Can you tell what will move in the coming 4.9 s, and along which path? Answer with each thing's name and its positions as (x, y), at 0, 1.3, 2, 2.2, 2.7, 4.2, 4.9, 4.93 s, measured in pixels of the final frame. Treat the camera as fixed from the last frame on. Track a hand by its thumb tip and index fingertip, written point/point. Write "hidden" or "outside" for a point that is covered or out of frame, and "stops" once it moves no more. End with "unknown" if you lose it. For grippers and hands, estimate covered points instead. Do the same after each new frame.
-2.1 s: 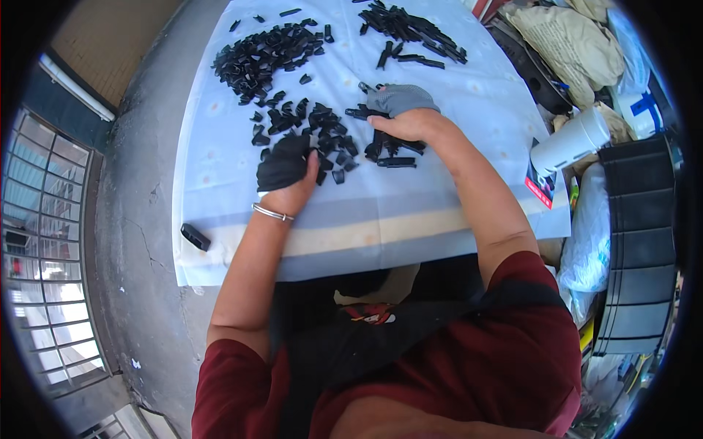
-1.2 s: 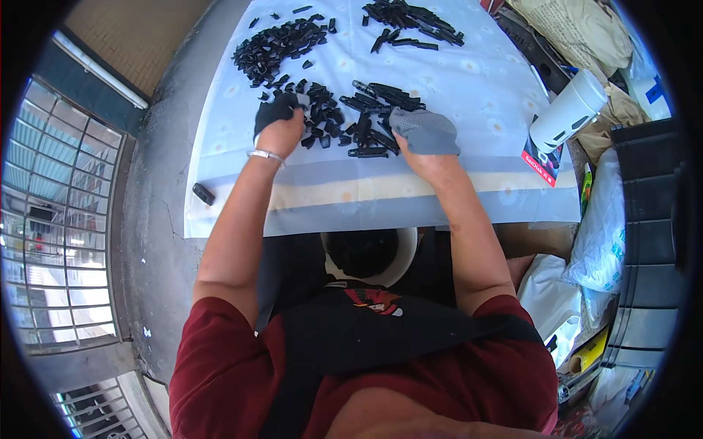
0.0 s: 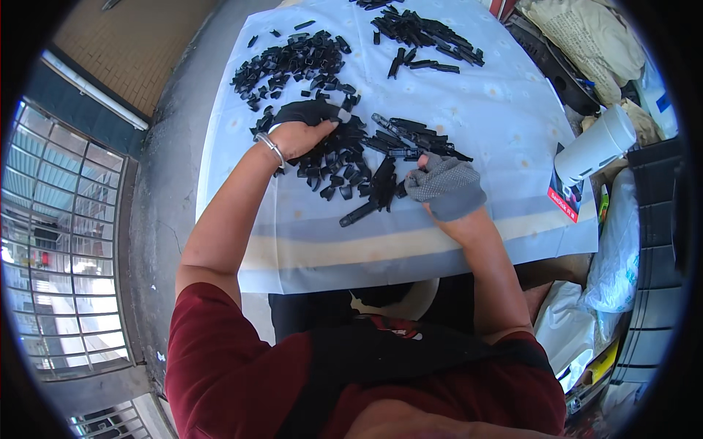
bunch of small black plastic caps: (335, 130) (308, 129) stops
long black plastic clip: (404, 189) (394, 202) (370, 259) (373, 250) (361, 245) hidden hidden hidden
long black plastic clip: (359, 214) (359, 214) (359, 214) (359, 214) (359, 214) (373, 211) (368, 243) (371, 246)
left hand: (331, 124)/(332, 114) (344, 231)/(344, 222) (365, 261)/(364, 248) (358, 261)/(358, 252) (338, 234)/(351, 244) (316, 209)/(319, 197) (336, 226)/(353, 240) (337, 226)/(354, 241)
right hand: (421, 184)/(417, 182) (411, 208)/(408, 189) (375, 268)/(368, 248) (368, 278)/(363, 259) (382, 258)/(384, 242) (388, 216)/(387, 201) (374, 261)/(379, 240) (376, 260)/(382, 240)

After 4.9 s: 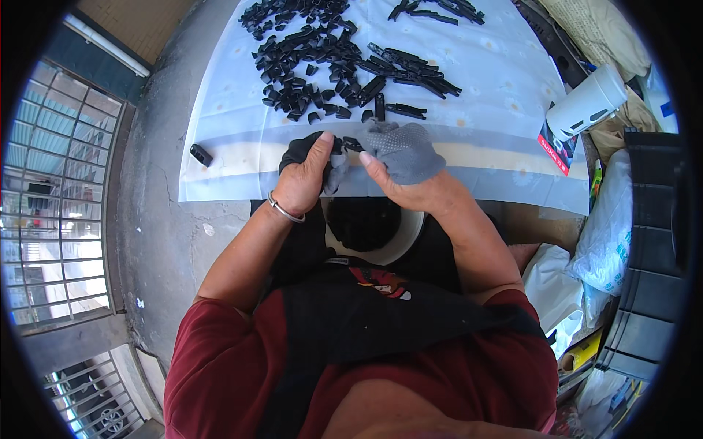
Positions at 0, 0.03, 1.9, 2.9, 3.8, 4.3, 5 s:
long black plastic clip: hidden hidden (453, 69) (351, 137) (360, 141) (357, 157) (350, 146)
left hand: (323, 131)/(339, 152) (324, 131)/(339, 153) (344, 130)/(337, 124) (339, 116)/(344, 107) (348, 134)/(360, 138) (344, 144)/(352, 156) (322, 132)/(335, 149)
right hand: (357, 165)/(364, 149) (359, 164)/(367, 149) (455, 82)/(458, 72) (352, 146)/(354, 129) (366, 154)/(362, 132) (362, 163)/(359, 134) (364, 165)/(366, 147)

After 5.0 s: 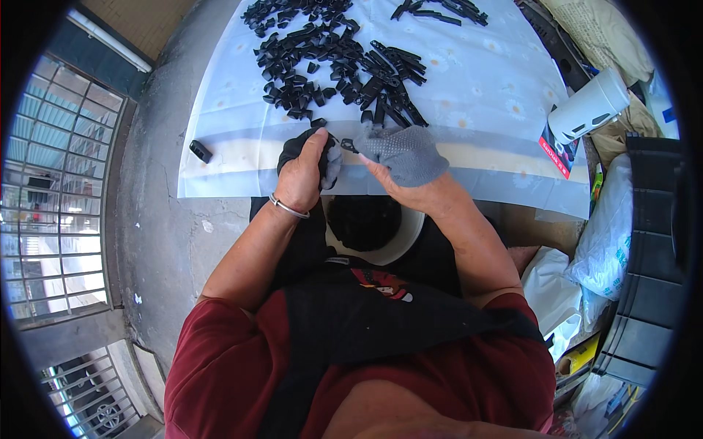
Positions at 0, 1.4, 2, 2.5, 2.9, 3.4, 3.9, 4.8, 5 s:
long black plastic clip: (349, 145) (337, 162) (346, 163) stops
left hand: (321, 130)/(334, 148) (324, 146)/(352, 154) (328, 140)/(342, 173) (335, 146)/(334, 174) (344, 152)/(340, 171) (334, 150)/(359, 156) (348, 153)/(345, 172) (328, 150)/(341, 178) (327, 149)/(338, 175)
right hand: (363, 164)/(365, 146) (350, 176)/(346, 164) (369, 184)/(362, 172) (374, 182)/(366, 171) (365, 190)/(358, 176) (359, 181)/(357, 167) (366, 189)/(356, 177) (367, 187)/(364, 172) (368, 187)/(365, 174)

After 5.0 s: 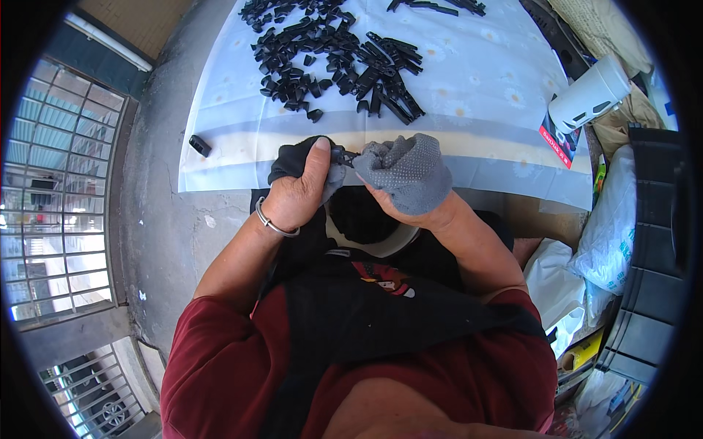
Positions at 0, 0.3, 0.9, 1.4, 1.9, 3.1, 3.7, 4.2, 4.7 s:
long black plastic clip: (375, 102) (375, 102) (375, 102) (358, 117) (354, 163) (346, 144) hidden hidden hidden
long black plastic clip: hidden hidden hidden (409, 99) (409, 99) (409, 99) (409, 99) (368, 133) (355, 146)
left hand: (323, 139)/(335, 165) (342, 152)/(342, 168) (322, 118)/(318, 106) (315, 121)/(309, 108) (346, 161)/(351, 137) (336, 132)/(336, 154) (341, 116)/(343, 102) (344, 147)/(355, 126) (346, 140)/(356, 143)
right hand: (366, 177)/(362, 164) (360, 181)/(354, 169) (389, 114)/(393, 101) (373, 139)/(368, 123) (355, 175)/(352, 155) (368, 166)/(364, 153) (404, 101)/(414, 88) (383, 140)/(374, 125) (354, 164)/(351, 143)

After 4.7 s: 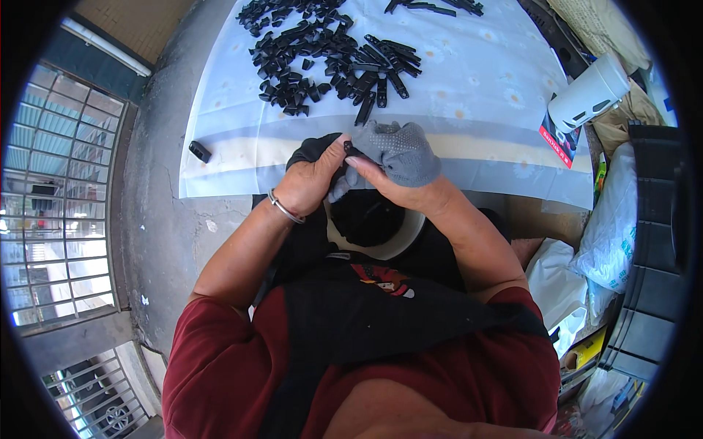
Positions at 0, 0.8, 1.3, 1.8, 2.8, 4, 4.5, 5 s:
long black plastic clip: (365, 109) (365, 109) (366, 102) (351, 139) (337, 147) hidden hidden hidden
long black plastic clip: (382, 92) (382, 92) (382, 92) (382, 92) (382, 92) (382, 92) (363, 115) (346, 138)
left hand: (345, 146)/(355, 148) (341, 151)/(342, 165) (303, 117)/(304, 104) (336, 148)/(340, 130) (321, 139)/(333, 156) (328, 158)/(329, 168) (302, 115)/(298, 104) (328, 149)/(327, 136)
right hand: (353, 169)/(350, 148) (358, 180)/(347, 163) (361, 136)/(367, 120) (382, 122)/(366, 115) (358, 162)/(359, 146) (343, 183)/(335, 169) (395, 101)/(378, 93) (346, 142)/(346, 127)

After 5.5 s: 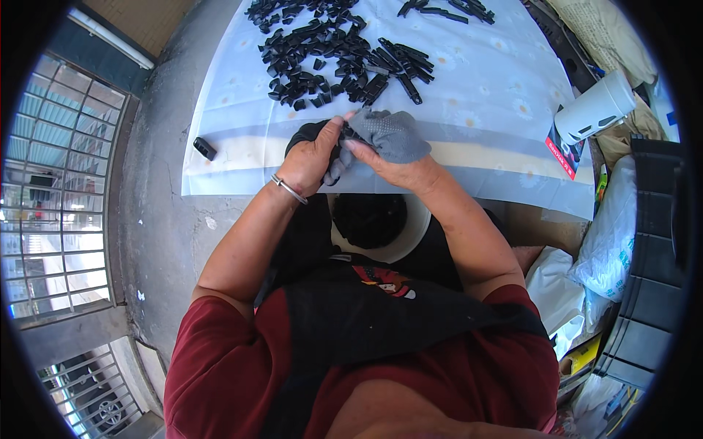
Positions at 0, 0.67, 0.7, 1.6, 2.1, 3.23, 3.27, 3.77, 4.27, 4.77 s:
long black plastic clip: (410, 90) (410, 90) (410, 90) (405, 110) (391, 115) (349, 143) (349, 143) (350, 142) hidden hidden
long black plastic clip: (375, 91) (375, 91) (375, 91) (375, 91) (375, 91) (375, 91) (375, 91) (375, 91) (369, 110) (340, 130)
small black plastic cap: hidden (355, 125) (355, 125) (356, 128) (354, 122) (342, 140) (342, 140) hidden hidden hidden
left hand: (335, 117)/(348, 140) (340, 128)/(344, 150) (342, 131)/(345, 151) (352, 132)/(355, 114) (352, 128)/(350, 111) (335, 126)/(346, 154) (336, 125)/(346, 154) (343, 132)/(339, 153) (298, 105)/(292, 97) (323, 128)/(318, 116)
right hand: (351, 142)/(354, 125) (365, 160)/(363, 147) (363, 162)/(360, 148) (415, 113)/(408, 104) (394, 126)/(394, 111) (368, 161)/(366, 146) (369, 161)/(366, 146) (367, 169)/(356, 158) (385, 114)/(380, 102) (350, 146)/(353, 127)

